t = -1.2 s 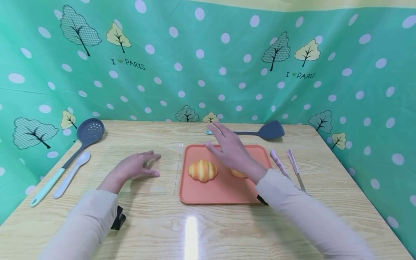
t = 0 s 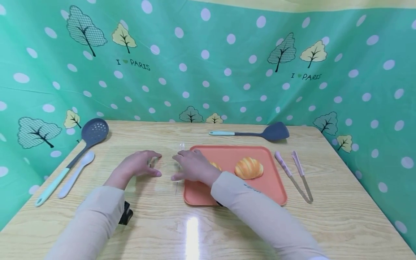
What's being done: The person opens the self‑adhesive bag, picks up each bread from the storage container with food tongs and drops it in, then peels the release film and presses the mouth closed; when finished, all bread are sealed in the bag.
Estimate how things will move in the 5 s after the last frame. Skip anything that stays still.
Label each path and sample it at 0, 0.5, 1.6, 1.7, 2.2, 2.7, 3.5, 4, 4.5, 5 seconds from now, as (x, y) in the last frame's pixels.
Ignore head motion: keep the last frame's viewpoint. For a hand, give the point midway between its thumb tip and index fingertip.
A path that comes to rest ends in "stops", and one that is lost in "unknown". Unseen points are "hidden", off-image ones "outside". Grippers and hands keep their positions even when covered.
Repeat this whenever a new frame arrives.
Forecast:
left hand: (157, 167) (156, 167) (155, 169) (154, 168) (152, 168) (152, 168) (152, 166) (151, 162) (147, 158) (146, 154)
right hand: (169, 169) (170, 173) (174, 181) stops

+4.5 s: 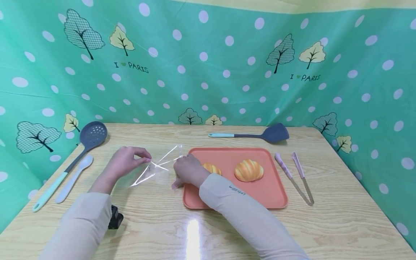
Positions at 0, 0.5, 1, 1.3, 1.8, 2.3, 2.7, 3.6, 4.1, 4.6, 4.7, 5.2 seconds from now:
left hand: (146, 161) (145, 157) (144, 157) (143, 155) (141, 153) (140, 155) (141, 154) stops
right hand: (175, 185) (175, 185) (175, 186) (175, 185) (175, 185) (175, 185) (176, 184) (177, 179) (176, 160) (193, 150) (198, 149) (227, 143)

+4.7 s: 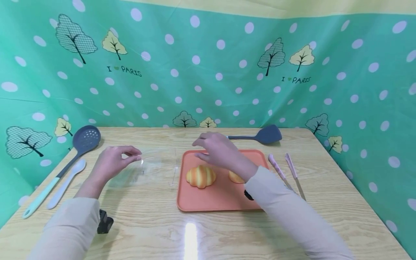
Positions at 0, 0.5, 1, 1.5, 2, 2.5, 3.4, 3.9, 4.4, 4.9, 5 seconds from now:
pink-tipped food tongs: (289, 176) (289, 176) (289, 176) (289, 176) (289, 176) (291, 176) (292, 176) (297, 171) (296, 169) (291, 159) (289, 158)
right hand: (191, 152) (220, 145) (252, 143) (276, 149) (286, 160) (288, 173) (289, 177) (290, 172) (289, 168) (283, 161) (281, 159)

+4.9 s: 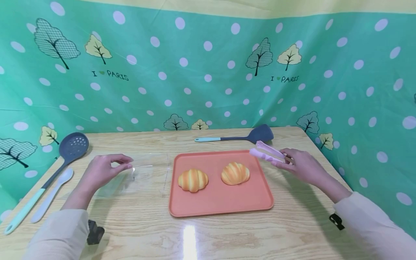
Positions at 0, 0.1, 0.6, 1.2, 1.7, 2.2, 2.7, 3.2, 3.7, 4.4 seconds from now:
pink-tipped food tongs: (280, 160) (278, 159) (268, 157) (261, 160) (262, 160) (261, 161) (259, 163) (260, 164) (259, 159) (234, 146)
croissant with diagonal stripes: (235, 173) (235, 173) (235, 173) (235, 173) (235, 173) (235, 173) (235, 174) (235, 174) (233, 165) (209, 152)
right hand: (275, 161) (273, 159) (263, 160) (253, 166) (253, 166) (251, 167) (251, 168) (253, 169) (254, 163) (226, 150)

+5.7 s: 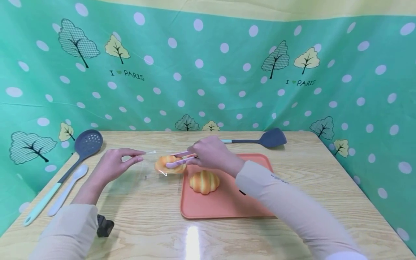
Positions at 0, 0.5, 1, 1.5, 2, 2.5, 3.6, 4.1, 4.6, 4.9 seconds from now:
pink-tipped food tongs: (193, 157) (179, 159) (169, 162) (164, 164) (160, 164) (151, 167) (178, 158) (190, 155) (207, 155) (217, 158)
croissant with diagonal stripes: (170, 165) (156, 167) (147, 171) (142, 173) (138, 174) (131, 181) (135, 182) stops
right hand: (187, 162) (172, 163) (162, 167) (159, 169) (157, 170) (150, 174) (172, 165) (184, 160) (202, 159) (211, 160)

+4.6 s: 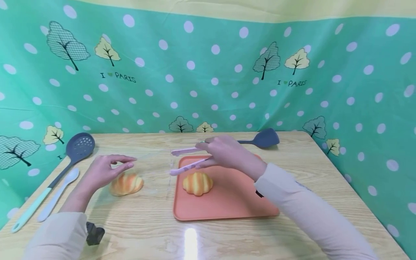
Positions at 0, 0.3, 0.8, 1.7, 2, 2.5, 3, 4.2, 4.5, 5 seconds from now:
pink-tipped food tongs: (199, 157) (209, 159) (225, 168) (229, 175) (229, 176) (229, 176) (229, 175) (191, 163) (182, 161) (175, 161)
croissant with straight stripes: (198, 183) (198, 183) (198, 183) (198, 183) (198, 183) (198, 181) (199, 180) (161, 166) (151, 164) (145, 162)
right hand: (194, 161) (203, 162) (219, 171) (222, 179) (221, 180) (220, 180) (220, 179) (182, 167) (173, 165) (167, 163)

